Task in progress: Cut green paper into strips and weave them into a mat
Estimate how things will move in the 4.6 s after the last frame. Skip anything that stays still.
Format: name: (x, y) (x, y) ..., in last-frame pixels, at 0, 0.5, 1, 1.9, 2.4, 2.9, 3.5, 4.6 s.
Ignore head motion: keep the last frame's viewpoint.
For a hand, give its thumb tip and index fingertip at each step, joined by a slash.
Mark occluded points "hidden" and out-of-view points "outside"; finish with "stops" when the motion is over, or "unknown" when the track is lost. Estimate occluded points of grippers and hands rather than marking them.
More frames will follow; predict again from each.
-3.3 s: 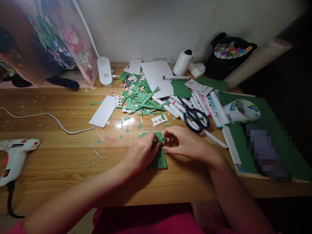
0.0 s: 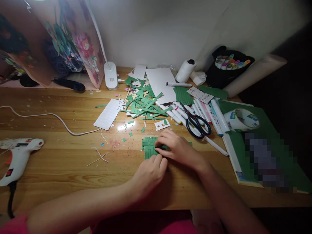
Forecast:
woven green paper mat: (155, 151) (156, 156) stops
green paper strip: (153, 101) (153, 101) (153, 101) (162, 114) (153, 131) (154, 142) (150, 151) (149, 150)
left hand: (160, 165)/(163, 168) (139, 124)/(142, 118) (137, 123)/(132, 109) (143, 128)/(142, 119) (143, 125)/(145, 126) (151, 138)/(150, 136) (147, 146)/(145, 146) (146, 151)/(145, 146)
right hand: (157, 149)/(158, 149) (162, 139)/(156, 139) (160, 127)/(159, 114) (173, 124)/(167, 124) (164, 134)/(164, 135) (156, 142)/(155, 140) (152, 153)/(150, 154) (152, 151)/(150, 152)

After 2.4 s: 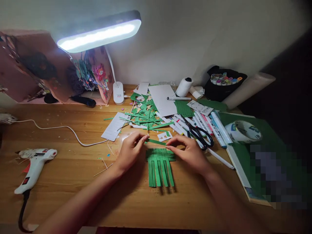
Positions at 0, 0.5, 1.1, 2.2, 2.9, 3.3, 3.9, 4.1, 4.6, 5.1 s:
green paper strip: (156, 142) (158, 153) (154, 163) (153, 161) (155, 160) (156, 161) (160, 165) (159, 166) (158, 163) (157, 160)
left hand: (147, 137)/(149, 138) (155, 149)/(154, 147) (151, 158)/(149, 157) (150, 163)/(150, 157) (146, 159)/(147, 164) (149, 163)/(150, 165) stops
right hand: (167, 146)/(167, 146) (160, 153)/(159, 151) (156, 165)/(154, 166) (156, 163)/(154, 164) (156, 162)/(154, 164) (155, 161)/(154, 163) (156, 168)/(155, 159) (156, 172)/(154, 162) (154, 162)/(154, 162) (157, 159)/(157, 154)

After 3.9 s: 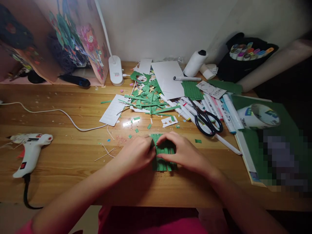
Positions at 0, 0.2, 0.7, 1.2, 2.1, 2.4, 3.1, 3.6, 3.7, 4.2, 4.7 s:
left hand: (154, 148)/(152, 152) (152, 147)/(151, 152) (152, 147)/(151, 151) (153, 147)/(151, 152) (152, 151)/(152, 155) (152, 150)/(150, 153) (149, 139)/(148, 141) (153, 147)/(144, 152) (151, 148)/(145, 152) (150, 145)/(145, 151) (150, 139)/(145, 142)
right hand: (160, 153)/(158, 145) (159, 157)/(157, 148) (157, 147)/(157, 148) (161, 145)/(160, 139) (168, 138)/(165, 143) (167, 154)/(160, 147) (162, 150)/(168, 152) (160, 147)/(165, 150) (160, 146)/(165, 150) (163, 149)/(164, 150) (164, 149)/(164, 150)

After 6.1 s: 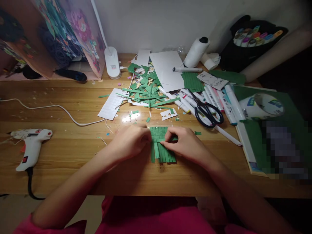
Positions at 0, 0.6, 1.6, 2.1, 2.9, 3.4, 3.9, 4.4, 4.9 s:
green paper strip: (162, 139) (166, 140) (166, 139) (167, 138) (167, 137) (166, 136) (170, 139) (164, 139) (164, 138)
left hand: (145, 139)/(149, 143) (151, 141)/(152, 145) (159, 141)/(158, 142) (157, 141)/(158, 142) (158, 140)/(157, 143) (159, 140)/(157, 143) (161, 142)/(158, 143) (159, 139)/(159, 136) (157, 141)/(160, 140)
right hand: (163, 142)/(168, 144) (163, 141)/(162, 141) (164, 152)/(161, 134) (166, 153)/(161, 140) (162, 136)/(162, 134) (165, 132)/(165, 133) (169, 124)/(166, 128) (166, 140)/(165, 139) (168, 137)/(166, 135)

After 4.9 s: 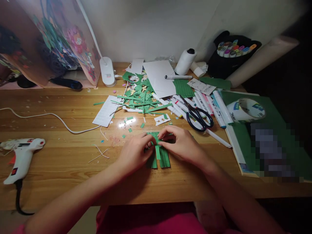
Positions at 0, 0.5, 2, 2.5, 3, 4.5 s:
green paper strip: (158, 144) (155, 145) (152, 145) (156, 144) (165, 145) (168, 144)
left hand: (151, 147)/(154, 146) (155, 166)/(158, 157) (156, 167)/(160, 158) (157, 163)/(159, 158) (159, 147)/(158, 150) (161, 147)/(160, 148)
right hand: (161, 142)/(160, 141) (161, 146)/(160, 147) (162, 147)/(161, 148) (164, 145)/(164, 146) (167, 145)/(160, 140) (166, 139)/(164, 137)

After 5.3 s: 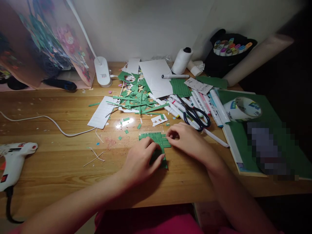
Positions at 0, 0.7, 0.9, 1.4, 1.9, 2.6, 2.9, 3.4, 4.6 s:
green paper strip: (160, 145) (151, 150) (151, 150) (151, 150) (151, 150) hidden hidden hidden hidden
green paper strip: hidden hidden hidden hidden hidden (151, 143) (150, 151) (151, 153) (154, 153)
left hand: (162, 155)/(160, 152) (160, 157)/(159, 154) (149, 140)/(152, 139) (123, 114)/(127, 109) (133, 118)/(132, 103) (145, 142)/(150, 146) (139, 146)/(141, 149) (143, 168)/(140, 149) (136, 144)/(139, 148)
right hand: (171, 136)/(169, 139) (175, 125)/(172, 128) (169, 126)/(161, 126) (158, 132)/(153, 135) (159, 132)/(154, 135) (154, 140)/(155, 142) (151, 150)/(153, 152) (155, 153)/(155, 155) (152, 156)/(152, 155)

